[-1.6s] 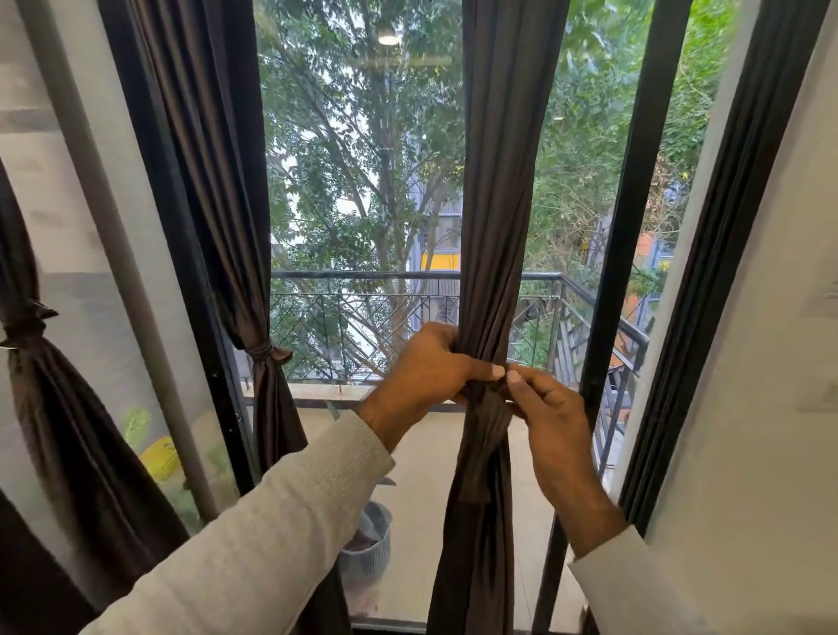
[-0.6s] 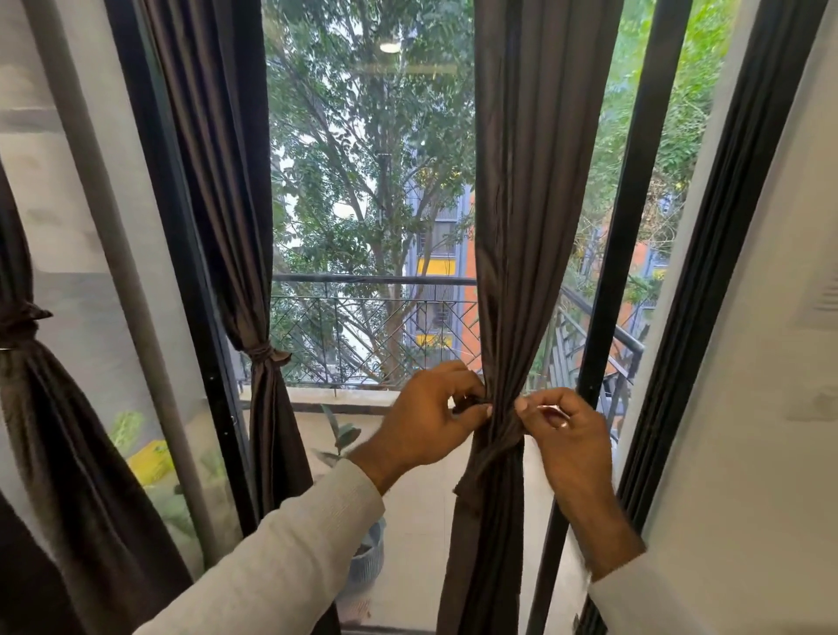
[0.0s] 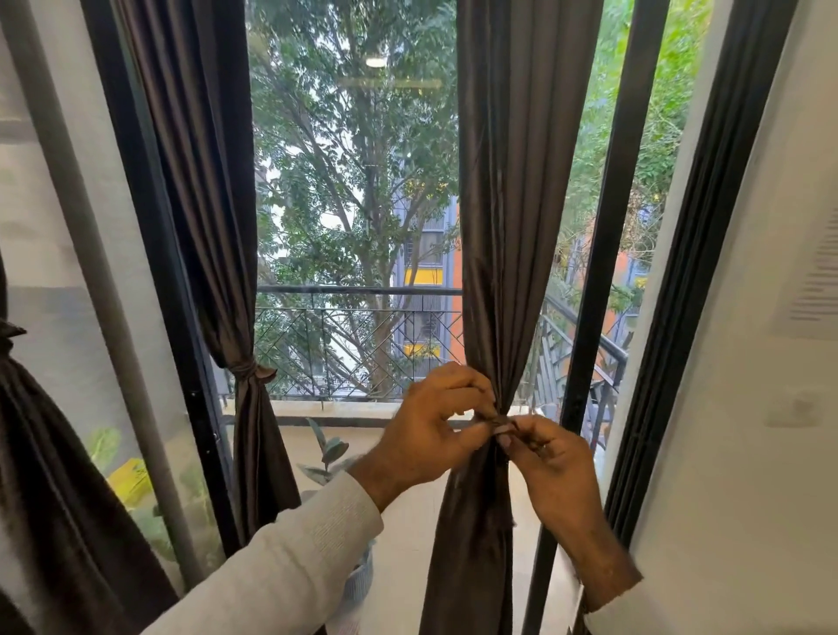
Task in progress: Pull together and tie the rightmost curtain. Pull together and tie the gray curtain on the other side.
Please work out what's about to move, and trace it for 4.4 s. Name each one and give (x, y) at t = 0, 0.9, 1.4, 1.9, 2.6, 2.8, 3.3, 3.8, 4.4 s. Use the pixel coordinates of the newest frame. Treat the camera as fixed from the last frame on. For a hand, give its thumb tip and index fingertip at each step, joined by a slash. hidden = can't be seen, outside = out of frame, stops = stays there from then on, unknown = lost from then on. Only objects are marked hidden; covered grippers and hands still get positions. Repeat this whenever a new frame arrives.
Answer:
dark brown pleated curtain: (503, 321) (511, 315) (522, 312) (512, 316) (522, 301) (515, 311) (492, 327) (482, 334) (458, 375)
left hand: (490, 415)/(489, 412) (498, 374)/(498, 353) (510, 397)/(524, 359) (510, 396)/(509, 374) (533, 428)/(507, 414) (505, 405)/(506, 386) (460, 394)/(451, 404) (429, 404)/(412, 420) (667, 602)/(643, 615)
right hand: (502, 437)/(498, 429) (521, 429)/(521, 411) (531, 391)/(531, 383) (523, 383)/(525, 391) (529, 374)/(525, 379) (529, 371)/(526, 386) (499, 371)/(496, 388) (495, 368)/(490, 383) outside

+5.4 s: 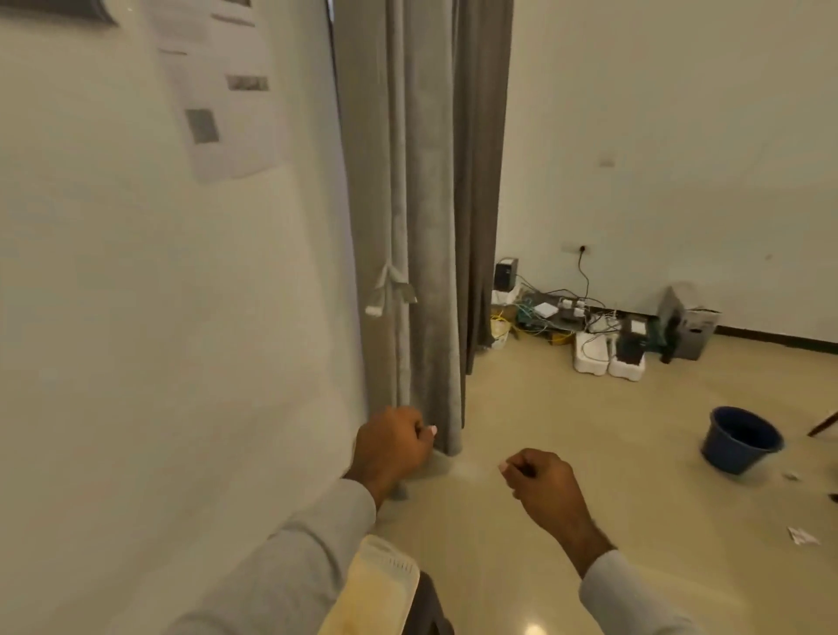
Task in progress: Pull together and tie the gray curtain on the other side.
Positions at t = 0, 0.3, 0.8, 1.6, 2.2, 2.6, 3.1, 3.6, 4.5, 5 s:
gray curtain: (409, 216) (409, 216) (409, 216) outside outside outside outside outside outside outside
left hand: (434, 424)/(412, 442) (461, 314)/(446, 327) (424, 99)/(414, 110) outside outside outside outside outside outside outside
right hand: (502, 468)/(512, 485) (504, 347)/(509, 356) (446, 145)/(451, 152) outside outside outside outside outside outside outside

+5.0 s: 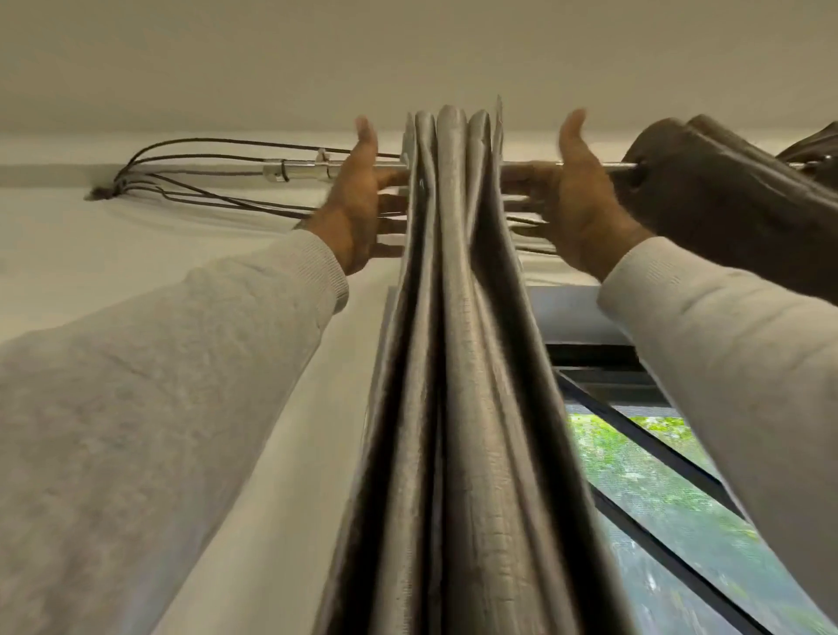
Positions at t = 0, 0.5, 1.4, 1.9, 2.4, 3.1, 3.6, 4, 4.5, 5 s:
gray curtain: (465, 380) (460, 360) (430, 416) (430, 590) outside hidden hidden hidden hidden hidden
left hand: (367, 117)/(419, 185) (349, 121)/(394, 177) (379, 249)/(406, 283) unknown
right hand: (571, 115)/(497, 187) (563, 106)/(510, 162) (506, 267)/(479, 277) unknown

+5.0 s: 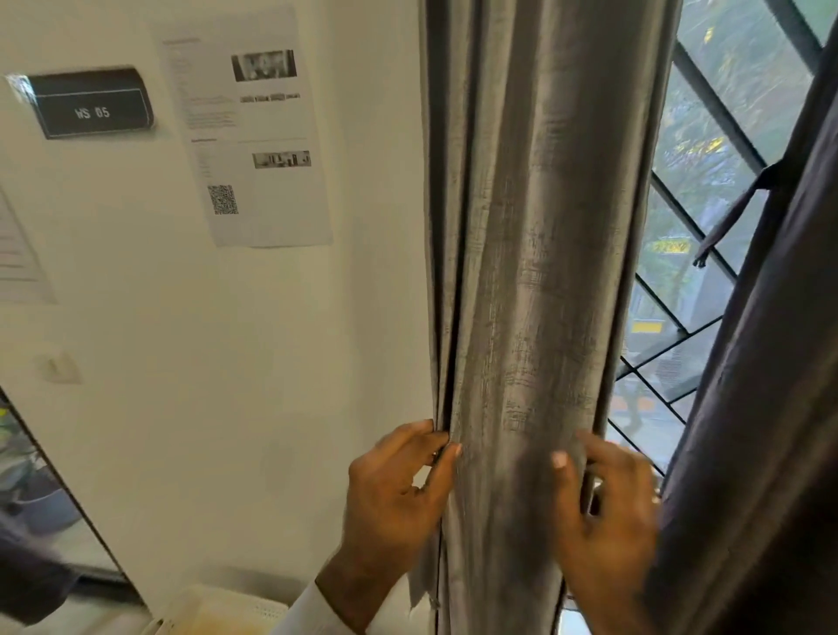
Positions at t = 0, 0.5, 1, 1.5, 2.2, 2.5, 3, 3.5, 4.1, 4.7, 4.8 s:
gray curtain: (526, 314) (541, 320) (542, 329) (531, 326) (523, 322) (507, 320) (514, 328) (507, 340) (487, 330) (496, 338) (501, 337)
left hand: (453, 449)/(449, 432) (457, 449)/(460, 441) (481, 452)/(475, 436) (476, 454)/(476, 443) (490, 446)/(481, 434) (496, 450)/(486, 436) (481, 446)/(487, 445) (497, 452)/(497, 456) (477, 453)/(473, 449) (482, 441)/(471, 466) (490, 441)/(482, 463)
right hand: (565, 458)/(574, 436) (527, 459)/(531, 468) (508, 504)/(502, 477) (537, 464)/(546, 479) (533, 478)/(533, 462) (499, 503)/(480, 476) (543, 445)/(535, 423) (501, 522)/(511, 470) (512, 443)/(508, 426) (490, 517)/(502, 468) (482, 528)/(495, 467)

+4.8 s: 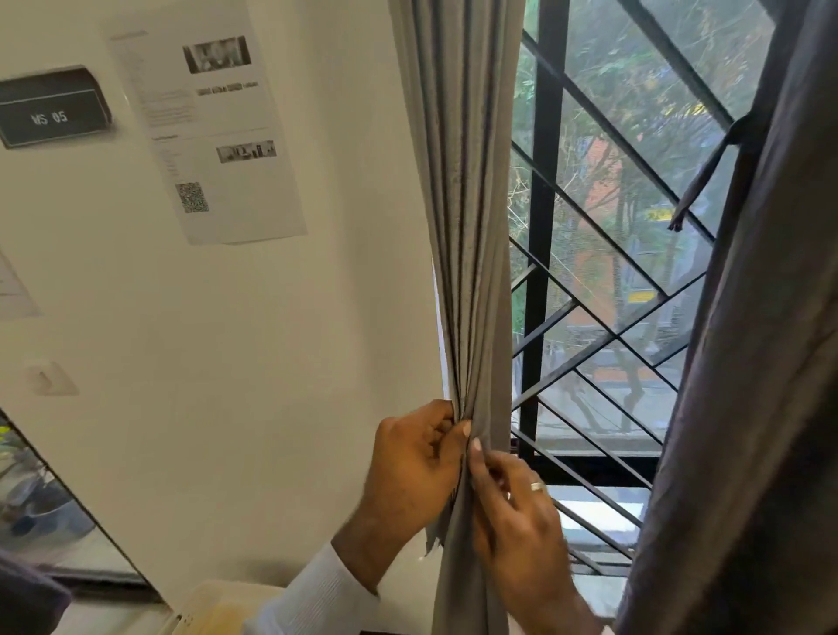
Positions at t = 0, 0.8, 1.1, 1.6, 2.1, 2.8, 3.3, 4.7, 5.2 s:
gray curtain: (475, 314) (463, 318) (467, 319) (462, 319) (469, 322) (464, 333) (480, 333) (479, 323) (482, 322)
left hand: (469, 416)/(462, 438) (452, 414)/(438, 419) (479, 439)/(465, 445) (449, 426)/(430, 445) (478, 441)/(466, 440) (462, 442)/(467, 436) (477, 436)/(457, 444) (497, 436)/(490, 438) (499, 459)/(508, 458)
right hand: (469, 501)/(478, 442) (480, 479)/(476, 448) (481, 511)/(460, 474) (510, 436)/(510, 430) (472, 515)/(446, 498) (473, 490)/(478, 485) (484, 483)/(512, 486) (528, 477)/(516, 474) (512, 468)/(513, 444)

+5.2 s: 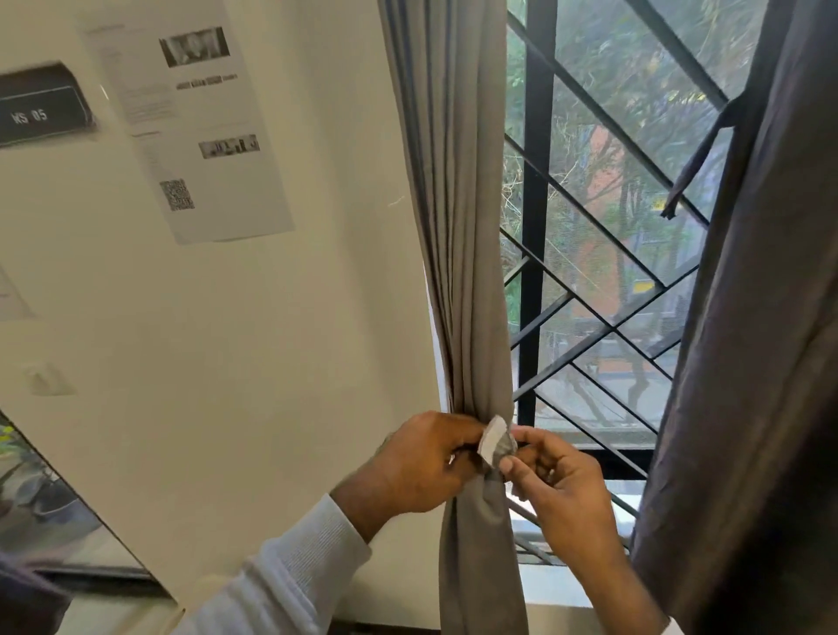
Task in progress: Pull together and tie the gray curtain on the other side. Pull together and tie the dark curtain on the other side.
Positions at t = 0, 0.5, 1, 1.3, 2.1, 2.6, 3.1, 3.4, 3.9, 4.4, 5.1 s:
gray curtain: (470, 314) (470, 313) (470, 318) (477, 318) (458, 355) (451, 354) (440, 278) outside stops
glossy dark brown curtain: (757, 340) (757, 340) (757, 340) (757, 340) (757, 340) (757, 340) (757, 340) (757, 340) (757, 340) hidden outside
left hand: (487, 454)/(497, 452) (485, 467)/(496, 426) (489, 482)/(491, 449) (507, 516)/(504, 459) (451, 535)/(465, 519) (426, 540)/(438, 532) (431, 488)/(439, 483) (514, 471)/(499, 476) outside/(802, 120) outside unknown
right hand: (501, 462)/(501, 438) (495, 462)/(507, 480) (506, 449)/(510, 449) (514, 443)/(528, 452) (521, 466)/(533, 443) (514, 442)/(533, 420) (510, 407)/(521, 390) (571, 358)/(575, 350) outside unknown

